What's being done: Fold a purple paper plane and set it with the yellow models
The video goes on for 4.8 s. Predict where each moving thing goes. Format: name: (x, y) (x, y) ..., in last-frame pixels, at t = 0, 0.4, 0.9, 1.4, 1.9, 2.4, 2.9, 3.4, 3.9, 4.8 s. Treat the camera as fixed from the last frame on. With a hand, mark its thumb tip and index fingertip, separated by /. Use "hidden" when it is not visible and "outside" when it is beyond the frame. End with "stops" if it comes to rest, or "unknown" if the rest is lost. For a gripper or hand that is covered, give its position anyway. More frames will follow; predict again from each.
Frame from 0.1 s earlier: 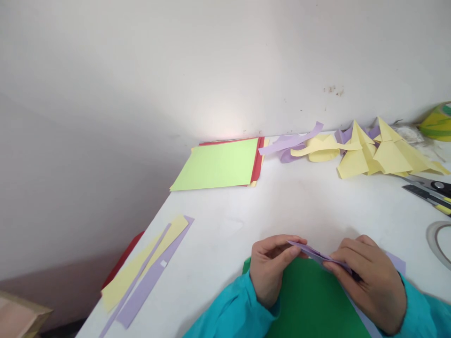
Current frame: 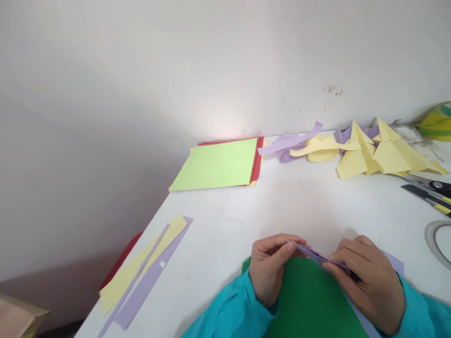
purple paper plane: (330, 263) (336, 286) (325, 300) (325, 304) (318, 293) (314, 315) (321, 327) (318, 327) (318, 328) (322, 333)
left hand: (298, 243)/(300, 243) (321, 262)/(325, 252) (311, 245)/(319, 252) (320, 258)/(318, 254) (309, 248)/(307, 246) (320, 271)/(321, 269) (337, 300)/(335, 299) (335, 303)/(335, 300) (337, 306)/(335, 302) (341, 312)/(338, 305)
right hand: (330, 259)/(330, 270) (325, 260)/(330, 278) (317, 271)/(340, 291) (314, 280)/(333, 291) (315, 288)/(335, 297) (325, 258)/(321, 259) (331, 246)/(326, 244) (334, 239)/(331, 247) (331, 243)/(331, 248) (337, 233)/(332, 248)

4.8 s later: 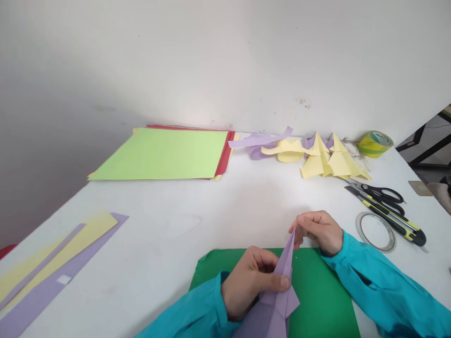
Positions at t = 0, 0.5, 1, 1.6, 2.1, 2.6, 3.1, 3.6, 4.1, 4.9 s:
right hand: (295, 220)/(290, 235) (292, 228)/(292, 237) (292, 224)/(292, 237) (291, 226)/(293, 239) (294, 228)/(291, 231) (293, 227)/(291, 233) (292, 227)/(291, 233) (292, 226)/(291, 233) (289, 236)/(288, 242) (287, 227)/(291, 236)

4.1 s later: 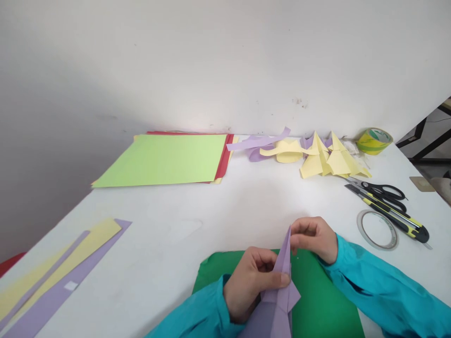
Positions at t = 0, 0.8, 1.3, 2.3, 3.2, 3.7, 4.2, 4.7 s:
purple paper plane: (278, 304) (284, 304) (285, 295) (288, 289) (285, 236) (275, 226) (272, 225) (287, 237)
left hand: (293, 282)/(290, 278) (297, 283)/(294, 278) (302, 276)/(296, 270) (302, 278)/(293, 262) (279, 249)/(276, 230) (265, 230)/(268, 225) (264, 228)/(266, 225) (278, 268)/(282, 239)
right hand: (289, 237)/(288, 242) (287, 228)/(291, 236) (281, 258)/(293, 253) (284, 243)/(297, 243) (299, 203)/(307, 217) (304, 200)/(304, 218) (306, 202)/(303, 220) (300, 211)/(303, 222)

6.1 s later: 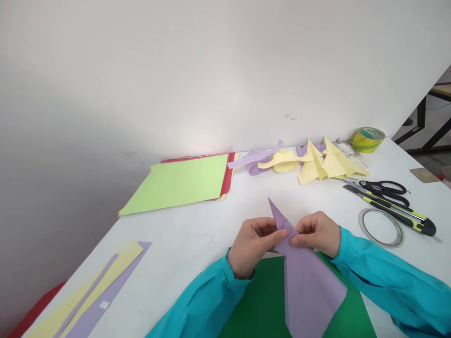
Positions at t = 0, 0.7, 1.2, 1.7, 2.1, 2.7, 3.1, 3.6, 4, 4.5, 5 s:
purple paper plane: (306, 276) (311, 255) (334, 271) (332, 268) (305, 266) (324, 264) (312, 267) stops
left hand: (293, 232)/(289, 230) (283, 222)/(279, 222) (299, 270)/(300, 270) (295, 265)/(296, 272) (293, 261)/(298, 269) (287, 257)/(295, 266) (289, 254)/(296, 263) (309, 301)/(303, 273) (313, 306)/(300, 269) (314, 306)/(301, 273) (310, 297)/(300, 271)
right hand: (289, 248)/(296, 244) (296, 245)/(300, 243) (314, 265)/(319, 256) (329, 254)/(339, 248) (312, 281)/(312, 268) (331, 245)/(329, 245) (304, 252)/(313, 254) (304, 248)/(313, 252) stops

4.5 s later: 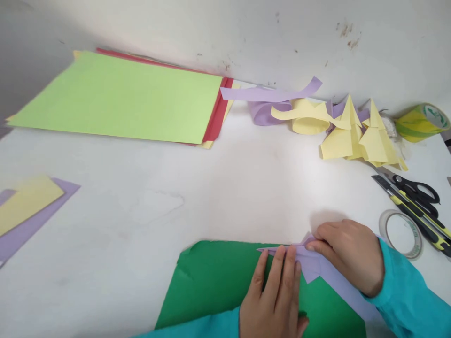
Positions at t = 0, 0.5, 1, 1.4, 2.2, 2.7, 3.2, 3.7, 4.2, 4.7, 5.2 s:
left hand: (311, 309)/(300, 267) (314, 307)/(301, 266) (314, 311)/(300, 267) (314, 306)/(301, 267) (298, 292)/(300, 267) (306, 304)/(300, 270) (316, 317)/(300, 270) (310, 303)/(301, 269) (311, 306)/(301, 269) (313, 307)/(305, 265) (312, 310)/(309, 269)

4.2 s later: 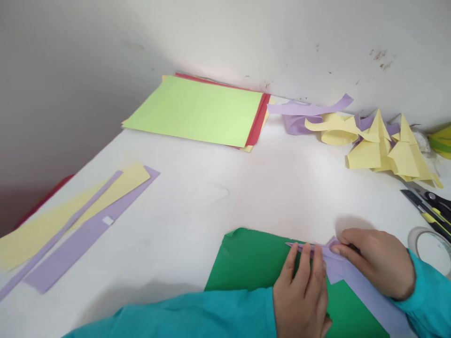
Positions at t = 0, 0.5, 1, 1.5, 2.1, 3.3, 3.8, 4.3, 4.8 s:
purple paper plane: (341, 267) (342, 267) (344, 268) (343, 267) (346, 269) (352, 270) (356, 269) (361, 270) (336, 256)
left hand: (335, 304)/(324, 268) (336, 306)/(328, 266) (335, 310)/(332, 270) (332, 305)/(332, 272) (338, 315)/(333, 269) (343, 325)/(340, 271) (344, 327)/(342, 274) (343, 325)/(341, 271) (341, 322)/(337, 269)
right hand: (335, 242)/(345, 255) (333, 241)/(344, 253) (335, 240)/(344, 253) (335, 241)/(345, 254) (334, 246)/(351, 250) (350, 258)/(368, 245) (382, 270)/(394, 247) (391, 275)/(392, 243) (342, 265)/(323, 251)

